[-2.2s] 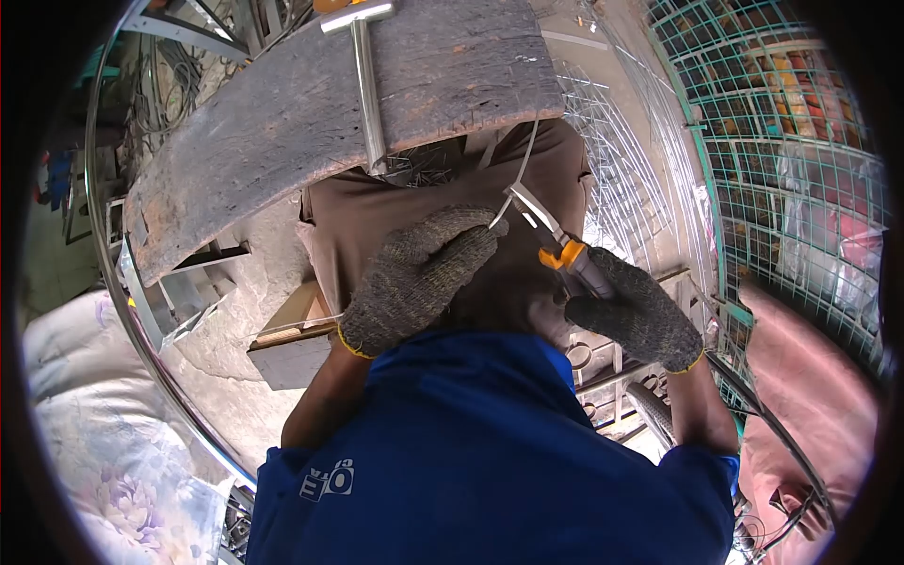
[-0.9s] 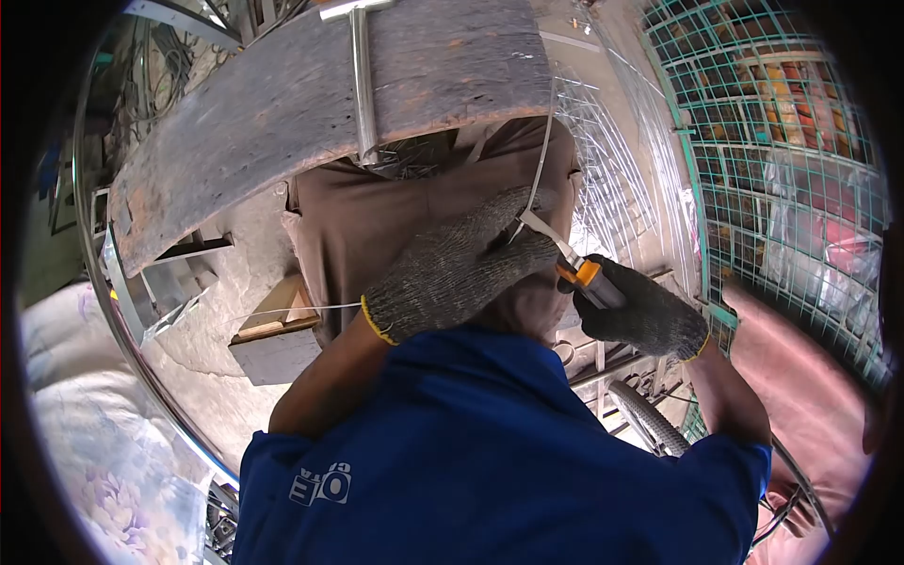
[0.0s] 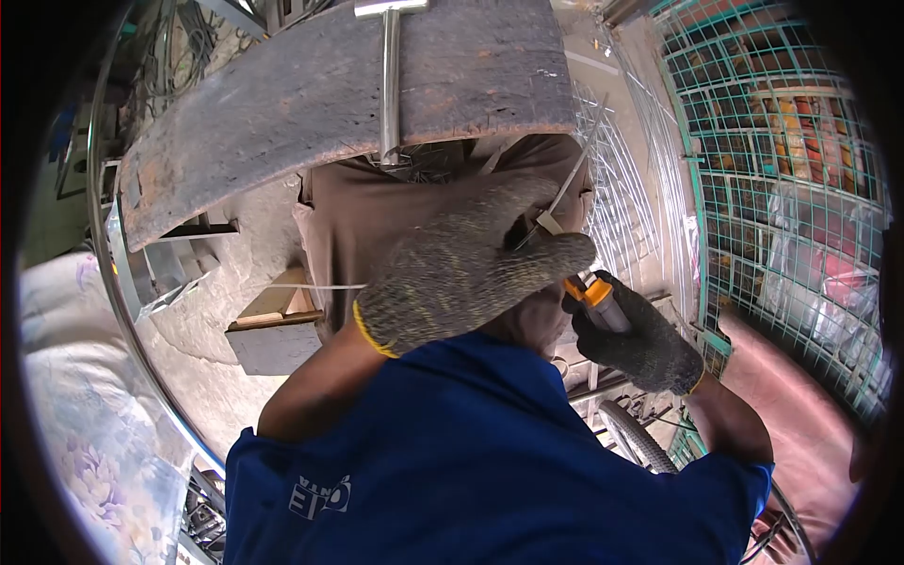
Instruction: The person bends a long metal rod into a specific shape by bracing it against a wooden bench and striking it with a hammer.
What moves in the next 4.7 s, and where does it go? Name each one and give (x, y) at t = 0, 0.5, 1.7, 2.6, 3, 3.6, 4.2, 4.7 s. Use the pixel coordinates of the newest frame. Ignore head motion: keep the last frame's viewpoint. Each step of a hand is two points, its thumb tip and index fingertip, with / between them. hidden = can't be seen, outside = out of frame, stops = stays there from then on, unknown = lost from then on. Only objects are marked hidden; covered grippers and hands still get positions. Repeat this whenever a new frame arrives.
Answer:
long thin metal rod: (506, 254) (503, 219) (522, 224) (499, 225) (498, 226) (513, 212) (508, 201) (487, 208)
orange and black pliers: (590, 290) (585, 274) (587, 259) (573, 274) (572, 277) (567, 264) (561, 245) (568, 244)
left hand: (541, 264)/(541, 208) (588, 223)/(555, 198) (593, 223)/(575, 209) (503, 232)/(517, 203) (498, 248)/(511, 208) (571, 222)/(556, 197) (566, 197)/(557, 186) (510, 211)/(525, 182)
right hand: (580, 342)/(569, 298) (579, 312)/(561, 310) (589, 296)/(583, 284) (569, 329)/(560, 307) (563, 328)/(555, 306) (555, 307)/(550, 285) (557, 282)/(560, 255) (557, 293)/(555, 273)

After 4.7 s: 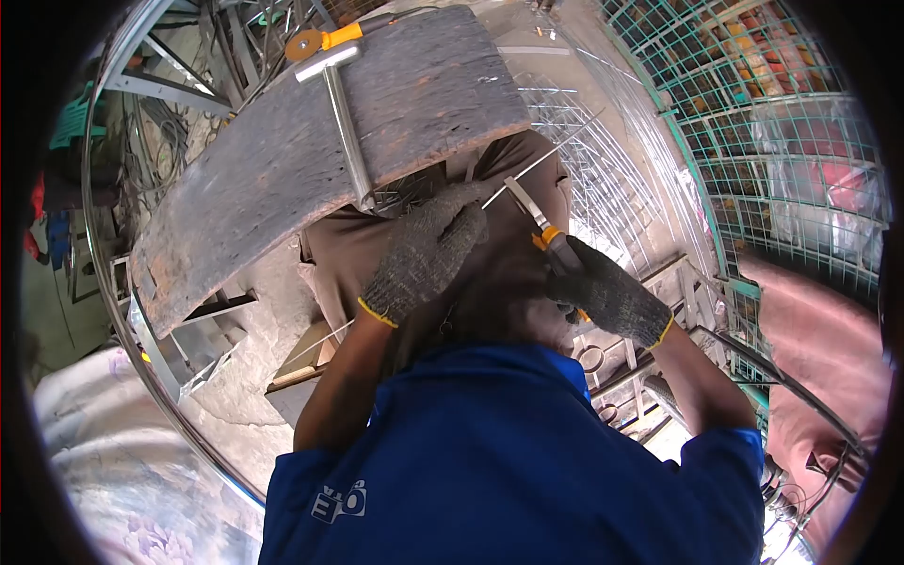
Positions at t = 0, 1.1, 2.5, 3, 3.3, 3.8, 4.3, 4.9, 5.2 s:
long thin metal rod: (460, 226) (478, 242) (498, 240) (502, 243) (497, 234) (461, 248) (385, 214) (445, 225) (357, 282)
orange and black pliers: (548, 237) (563, 255) (579, 259) (578, 260) (574, 252) (578, 235) (552, 224) (485, 139) (522, 113)
left hand: (481, 223)/(487, 192) (498, 242)/(494, 206) (539, 222)/(542, 200) (567, 208)/(555, 196) (540, 216)/(546, 186) (421, 281)/(429, 246) (378, 246)/(377, 213) (618, 165)/(610, 117) (362, 287)/(323, 222)
right hand: (549, 287)/(544, 268) (569, 304)/(562, 278) (580, 299)/(572, 286) (586, 300)/(579, 278) (583, 290)/(575, 264) (575, 281)/(569, 258) (554, 276)/(545, 243) (522, 226)/(528, 200) (549, 196)/(527, 133)

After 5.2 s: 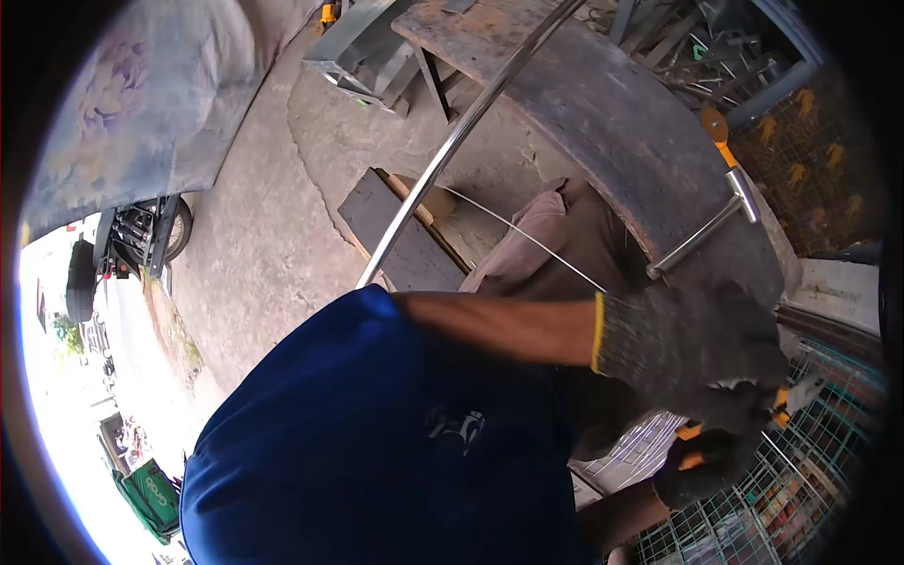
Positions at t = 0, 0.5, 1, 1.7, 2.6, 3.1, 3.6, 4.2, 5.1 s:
long thin metal rod: (650, 325) (651, 288) (732, 509) (599, 270) (555, 237) (583, 234) (569, 234) (556, 249) (556, 252)
orange and black pliers: (768, 412) (822, 496) hidden (723, 344) (752, 292) stops
steel hammer: (710, 225) (710, 225) (710, 225) (710, 225) (710, 225) (712, 226) (710, 233) (689, 280) (701, 222)
left hand: (741, 410)/(765, 374) (712, 362)/(734, 343) unknown

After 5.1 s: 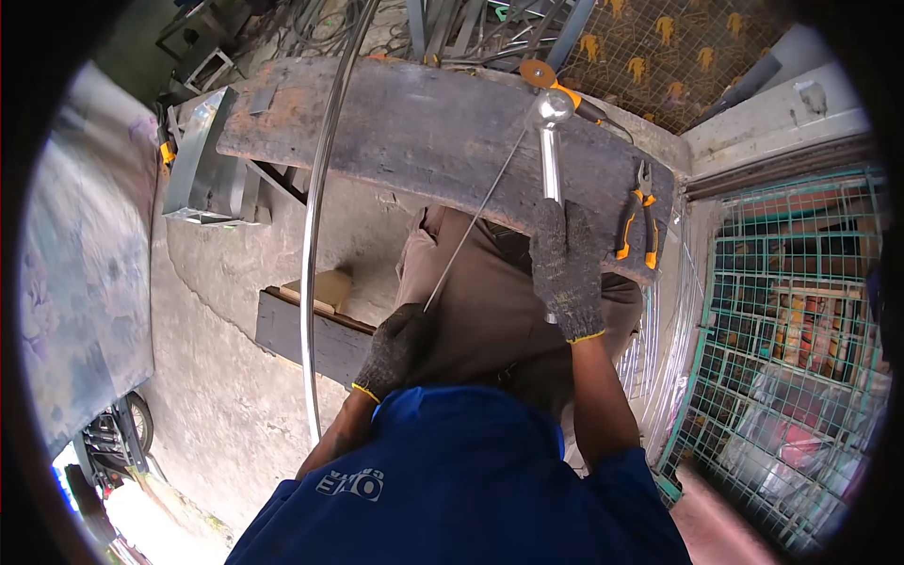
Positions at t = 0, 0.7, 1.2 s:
steel hammer: (551, 181) (528, 190) (558, 210)
left hand: (424, 327)/(431, 323) (423, 334)/(431, 324) (415, 362)/(421, 341)
right hand: (538, 224)/(550, 216) (530, 217)/(535, 218) (551, 241)/(550, 236)

